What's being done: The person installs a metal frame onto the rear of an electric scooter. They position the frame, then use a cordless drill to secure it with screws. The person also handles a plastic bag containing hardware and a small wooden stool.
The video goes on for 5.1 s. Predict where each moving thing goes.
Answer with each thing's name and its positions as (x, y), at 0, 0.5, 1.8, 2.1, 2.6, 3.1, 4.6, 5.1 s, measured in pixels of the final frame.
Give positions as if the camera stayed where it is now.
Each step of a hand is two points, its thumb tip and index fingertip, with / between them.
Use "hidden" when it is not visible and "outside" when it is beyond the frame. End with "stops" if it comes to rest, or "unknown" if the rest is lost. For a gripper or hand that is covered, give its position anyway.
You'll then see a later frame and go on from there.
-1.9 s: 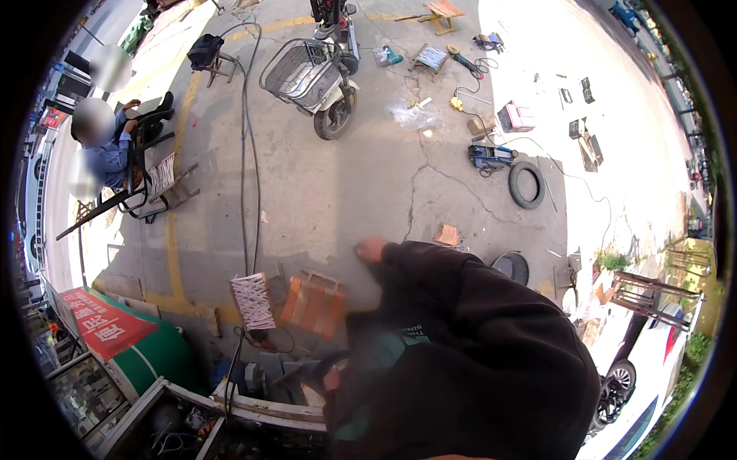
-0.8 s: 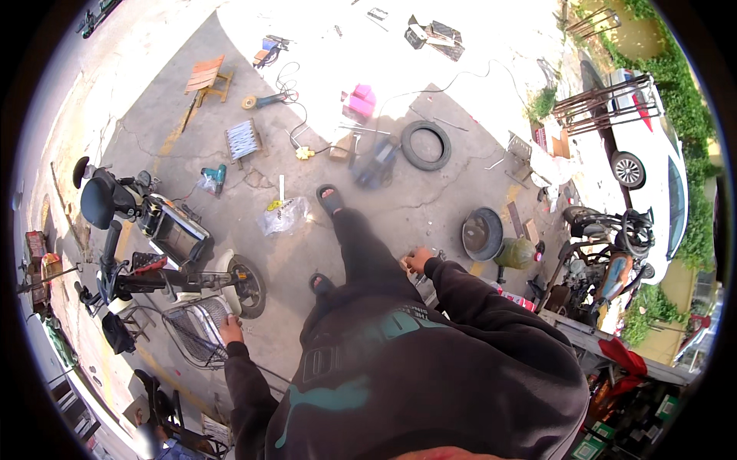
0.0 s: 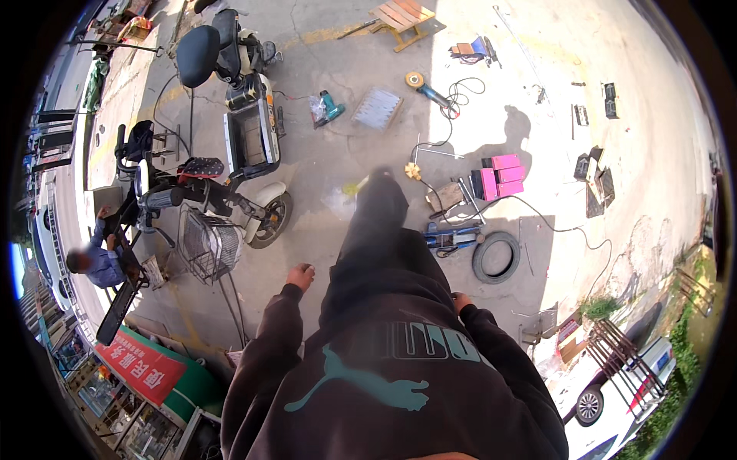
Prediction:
short silver metal angle bar: hidden (494, 47) (494, 47) (494, 47) (489, 46) (499, 89) (258, 92) (228, 102)
left hand: (316, 263)/(316, 265) (301, 206)/(304, 208) (442, 139)/(435, 134) (440, 144)/(432, 139) (445, 166)/(436, 163) (448, 159)/(438, 155) (295, 103)/(300, 111) (264, 107)/(271, 115)
right hand: (450, 297)/(451, 293) (473, 218)/(471, 225) (495, 83)/(502, 86) (489, 65)/(498, 65) (492, 64)/(496, 67) (509, 109)/(512, 113) (222, 10)/(223, 12) (163, 53)/(165, 53)

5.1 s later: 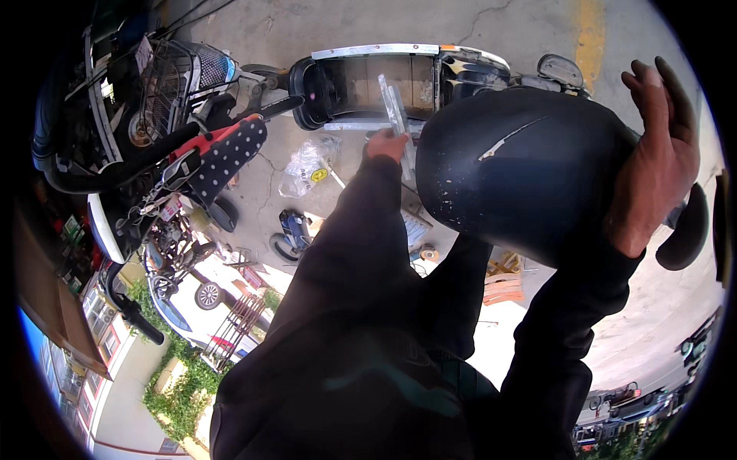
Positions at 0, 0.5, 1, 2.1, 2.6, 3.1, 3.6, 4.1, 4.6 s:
short silver metal angle bar: (396, 122) (416, 88) (426, 84) (429, 79) (428, 79) (432, 78) (437, 90) stops
left hand: (406, 135)/(395, 135) (427, 109)/(416, 108) (433, 108)/(420, 109) (436, 98)/(427, 97) (433, 97)/(426, 96) (437, 96)/(428, 97) (376, 190)/(363, 178) (421, 258)/(417, 252) (493, 233)/(489, 224)
right hand: (660, 78)/(659, 63) (640, 75)/(650, 62) (643, 83)/(630, 61) (626, 85)/(624, 72) (624, 86)/(619, 74) (612, 85)/(610, 71) (557, 45)/(567, 39) (577, 27)/(589, 18) (614, 95)/(619, 53)

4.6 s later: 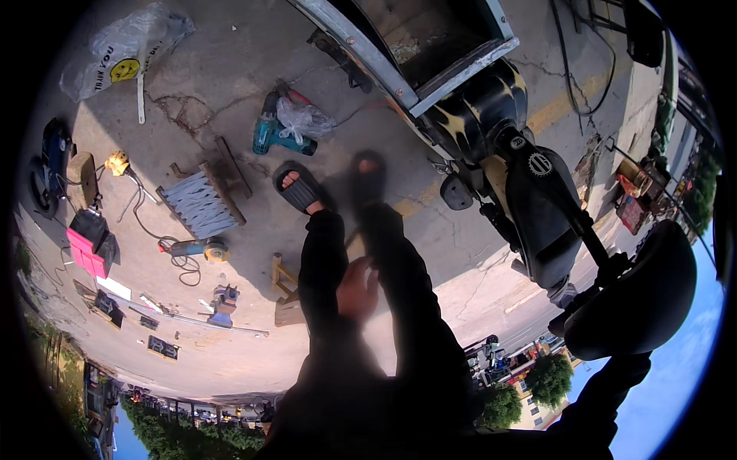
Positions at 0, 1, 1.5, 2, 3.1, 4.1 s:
short silver metal angle bar: (464, 76) (464, 76) (464, 76) (444, 95) (466, 81) (509, 105)
left hand: (373, 272)/(368, 259) (346, 64)/(364, 32) (339, 61)/(352, 33) (361, 61)/(358, 32) stops
right hand: (665, 268)/(668, 244) (475, 156)/(484, 139) (500, 37)/(517, 30) (471, 17)/(501, 18) (493, 51)/(514, 65) (542, 59)/(544, 75)

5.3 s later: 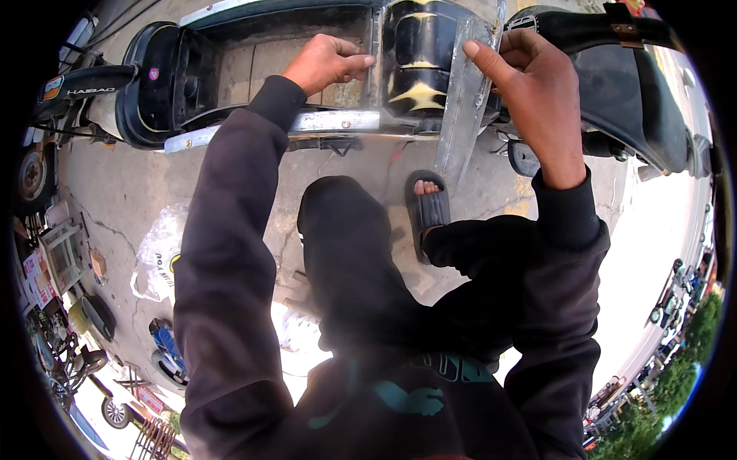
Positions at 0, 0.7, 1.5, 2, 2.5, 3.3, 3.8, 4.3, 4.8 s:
short silver metal angle bar: (466, 103) (400, 52) (400, 61) (403, 63) (401, 64) (382, 56) (384, 57) (374, 55) (371, 54)
left hand: (371, 62)/(364, 59) (379, 57)/(371, 64) (395, 52)/(371, 68) (388, 46)/(359, 74) (395, 49)/(374, 51) (382, 54)/(365, 27) (387, 59)/(362, 22) (388, 53)/(361, 23) (380, 92)/(369, 61)
right hand: (471, 48)/(497, 58) outside (375, 2)/(403, 4) (378, 1)/(403, 5) outside outside outside outside outside

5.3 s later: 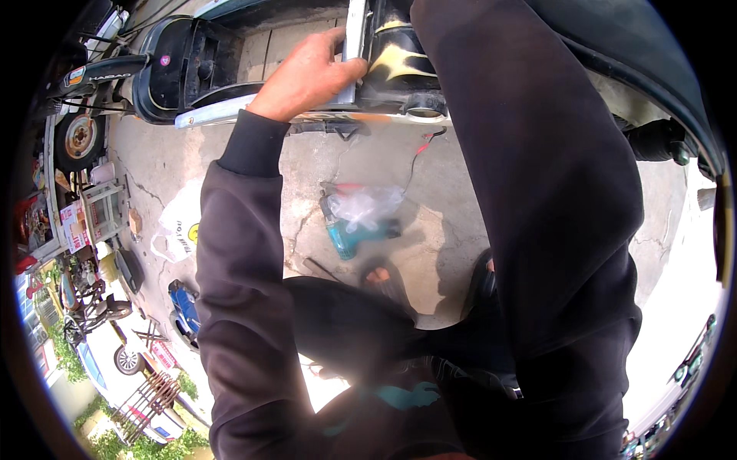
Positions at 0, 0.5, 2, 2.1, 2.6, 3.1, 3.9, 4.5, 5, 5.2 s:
short silver metal angle bar: (355, 29) (347, 35) (351, 29) (352, 27) (353, 31) (353, 29) (358, 29) (341, 37) (331, 48) (322, 52)
left hand: (360, 64)/(355, 47) (355, 59)/(341, 37) outside outside outside/(366, 2) outside/(358, 10) outside/(359, 4) outside outside outside
right hand: outside outside (389, 50)/(392, 24) (389, 52)/(390, 24) (383, 56)/(393, 32) (392, 54)/(390, 27) (420, 24)/(419, 16) (409, 18)/(403, 16) (424, 30)/(426, 24) (423, 26)/(426, 24)

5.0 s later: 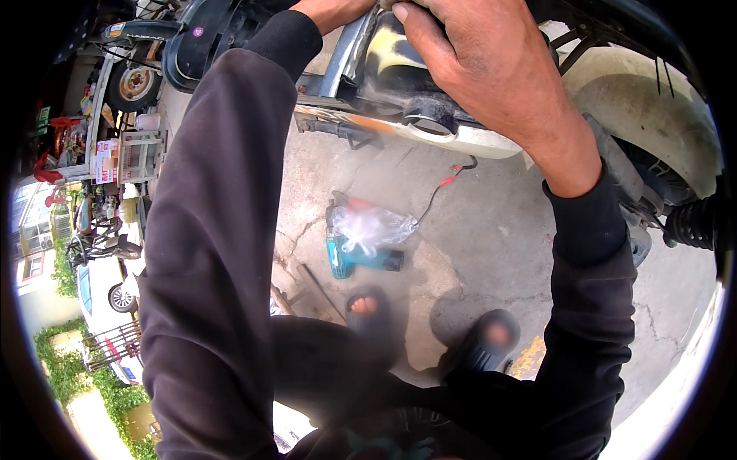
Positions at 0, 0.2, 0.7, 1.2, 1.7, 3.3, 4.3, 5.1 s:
short silver metal angle bar: (350, 46) (340, 49) (342, 39) (354, 34) (374, 40) (418, 28) (404, 35) (404, 30)
left hand: outside outside outside outside outside outside outside/(402, 5) (356, 103)/(362, 47)
right hand: (411, 7)/outside (407, 0)/outside (411, 7)/outside (428, 15)/(411, 5) (416, 21)/(408, 7) outside outside outside

